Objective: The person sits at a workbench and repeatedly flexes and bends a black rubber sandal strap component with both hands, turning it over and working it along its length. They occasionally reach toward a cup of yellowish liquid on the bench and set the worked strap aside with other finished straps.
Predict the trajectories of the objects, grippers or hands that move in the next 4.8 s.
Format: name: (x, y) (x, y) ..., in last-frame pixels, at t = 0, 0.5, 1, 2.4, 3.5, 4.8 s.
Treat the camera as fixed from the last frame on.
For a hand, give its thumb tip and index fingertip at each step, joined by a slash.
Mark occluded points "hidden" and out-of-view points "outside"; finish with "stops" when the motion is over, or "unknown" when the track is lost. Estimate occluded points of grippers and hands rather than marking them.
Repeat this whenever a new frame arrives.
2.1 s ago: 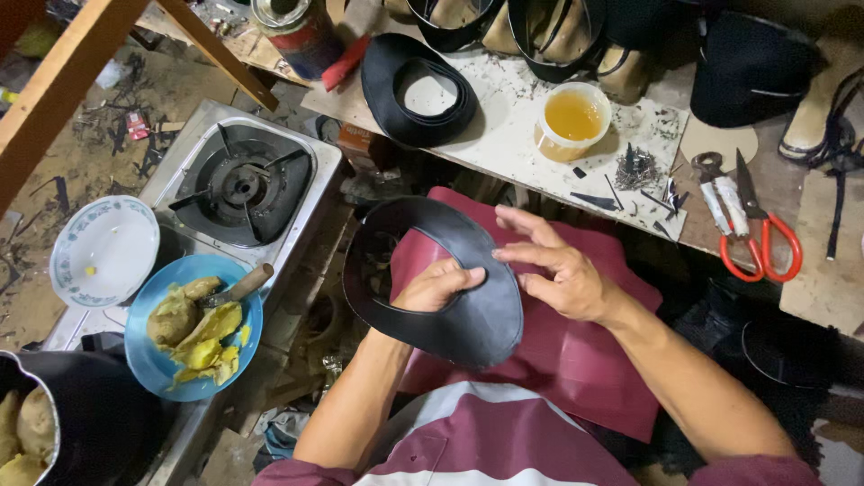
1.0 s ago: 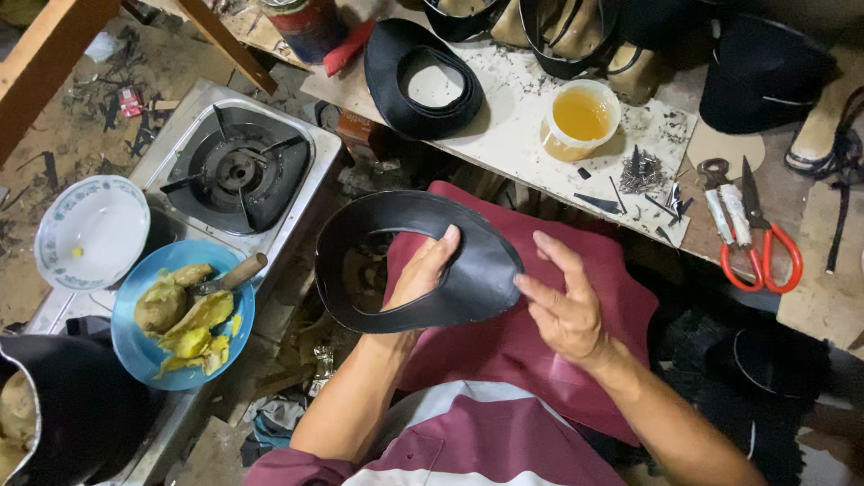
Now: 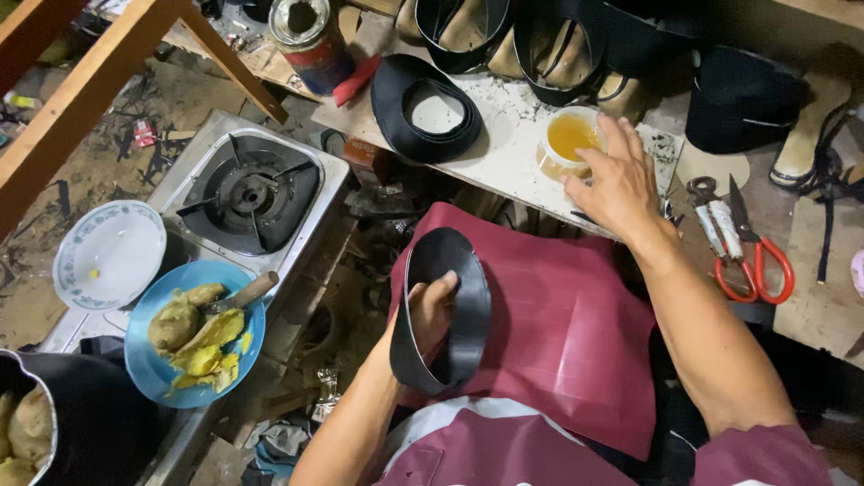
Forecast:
black rubber strap loop: (441, 312) (450, 300) (453, 304) (450, 275) (431, 271) (568, 46)
left hand: (451, 277)/(463, 296) (464, 277)/(478, 278) (473, 278)/(486, 263) (482, 255)/(492, 284) (444, 238)/(462, 245) (469, 197)/(458, 165)
right hand: (565, 180)/(576, 151) (514, 302)/(499, 272) (539, 292)/(515, 286) (523, 317)/(504, 313) (480, 347)/(527, 261) (536, 276)/(545, 248)

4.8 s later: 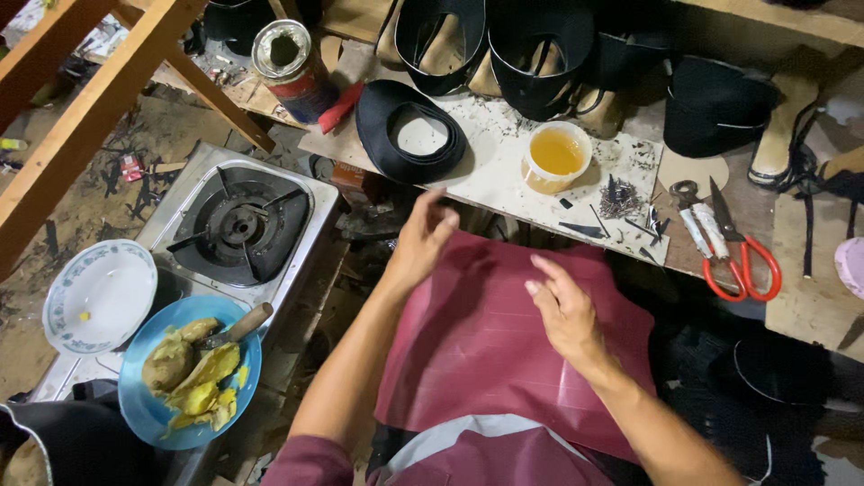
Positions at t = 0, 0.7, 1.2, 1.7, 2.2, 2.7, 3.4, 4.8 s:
black rubber strap loop: hidden (438, 243) (470, 353) (439, 357) (442, 367) (440, 338) (427, 296) (454, 313)
left hand: (459, 215)/(446, 183) (446, 267)/(444, 261) (481, 312)/(479, 307) (514, 334)/(484, 341) (487, 334)/(478, 322) (459, 322)/(467, 290) (463, 294)/(473, 264) (467, 296)/(464, 259)
right hand: (531, 288)/(537, 260) (531, 312)/(535, 285) (519, 313)/(520, 281) (510, 329)/(507, 307) (511, 327)/(517, 289) (539, 205)/(555, 180) (538, 271)/(529, 249) (559, 285)/(537, 273)

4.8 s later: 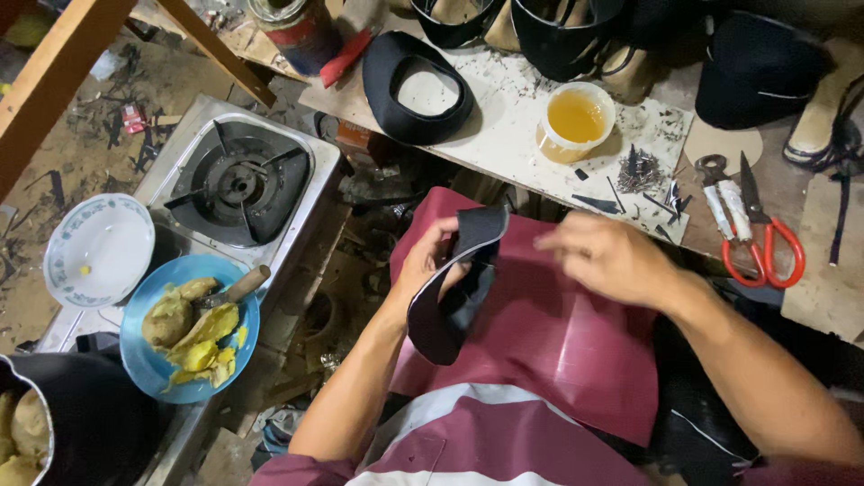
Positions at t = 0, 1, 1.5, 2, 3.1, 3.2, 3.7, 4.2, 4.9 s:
black rubber strap loop: (456, 283) (445, 293) (461, 292) (420, 271) (463, 284) (462, 293) (459, 285) (485, 312) (501, 314)
left hand: (470, 267)/(470, 228) (477, 253)/(474, 219) (490, 268)/(478, 218) (463, 247)/(444, 203) (469, 278)/(465, 267) (465, 279)/(464, 271) (462, 267)/(467, 271) (497, 271)/(504, 270) (493, 271)/(505, 273)
right hand: (566, 260)/(544, 247) (514, 276)/(502, 254) (525, 287)/(495, 268) (531, 288)/(510, 272) (511, 233)/(535, 174) (538, 169)/(561, 134) (556, 177)/(566, 176) (534, 280)/(529, 225) (543, 264)/(525, 241)

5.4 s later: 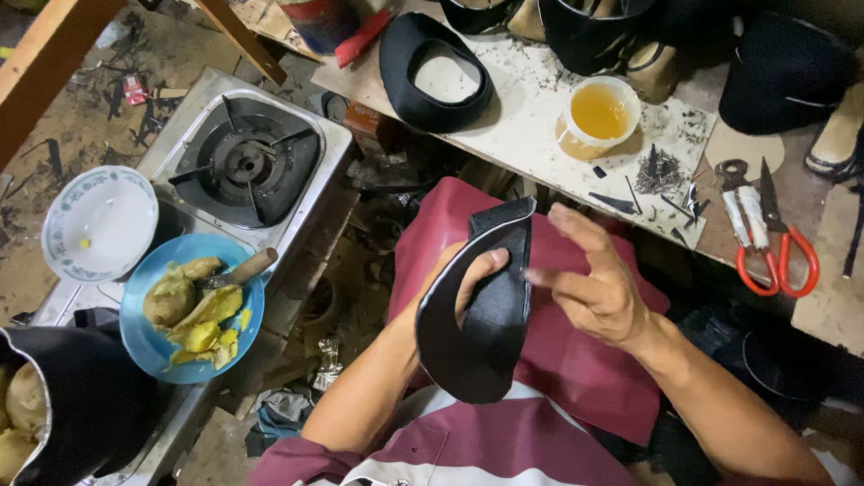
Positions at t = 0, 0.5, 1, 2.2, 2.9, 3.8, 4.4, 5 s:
black rubber strap loop: (477, 302) (484, 316) (410, 315) (424, 299) (433, 302) (453, 314) (448, 298) (449, 294)
left hand: (502, 255)/(511, 258) (508, 269)/(512, 261) (479, 267)/(484, 255) (477, 237)/(485, 249) (440, 220)/(443, 219) (484, 234)/(489, 238) (481, 262)/(497, 262) (468, 264)/(474, 280)
right hand: (556, 284)/(527, 273) (539, 249)/(532, 238) (576, 175)/(577, 153) (532, 293)/(506, 276) (561, 152)/(590, 102) (533, 288)/(504, 273) (521, 286)/(515, 256) (537, 283)/(517, 272)

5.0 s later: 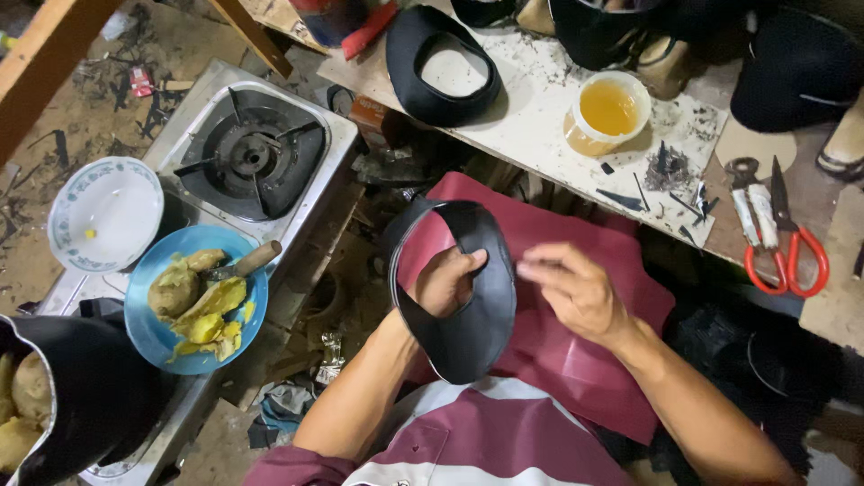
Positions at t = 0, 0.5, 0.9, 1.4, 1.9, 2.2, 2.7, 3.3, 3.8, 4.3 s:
black rubber strap loop: (452, 290) (455, 273) (447, 269) (445, 270) (434, 269) (396, 260) (419, 320) (424, 305) (418, 306) (439, 295)
left hand: (472, 261)/(478, 276) (483, 254)/(499, 258) (480, 262)/(458, 288) (472, 273)/(480, 278) (474, 263)/(476, 274) (433, 248)/(448, 247) (458, 268)/(472, 294) (480, 276)/(495, 272) (480, 273)/(494, 268) (467, 253)/(476, 251)
right hand: (541, 280)/(521, 269) (519, 285)/(517, 243) (589, 155)/(608, 129) (531, 288)/(505, 265) (545, 294)/(520, 286) (547, 280)/(524, 276) (574, 152)/(601, 113) (539, 283)/(515, 261) (547, 286)/(522, 278) (582, 190)/(577, 164)

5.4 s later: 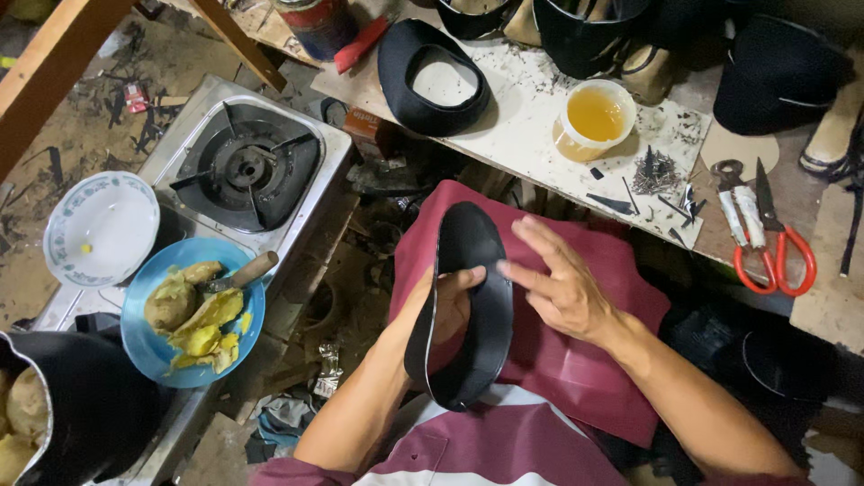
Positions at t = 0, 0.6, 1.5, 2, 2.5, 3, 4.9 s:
black rubber strap loop: (460, 306) (448, 285) (456, 266) (456, 257) (406, 250) (472, 170) hidden
left hand: (481, 270)/(487, 251) (470, 283)/(479, 279) (483, 268)/(497, 258) (490, 264)/(507, 259) (435, 224)/(442, 209) (454, 245)/(464, 233) unknown
right hand: (534, 287)/(503, 266) (558, 193)/(559, 164) (530, 286)/(502, 268) (532, 278)/(508, 281) (488, 333)/(508, 258) (501, 214)/(547, 147) (522, 301)/(528, 263)

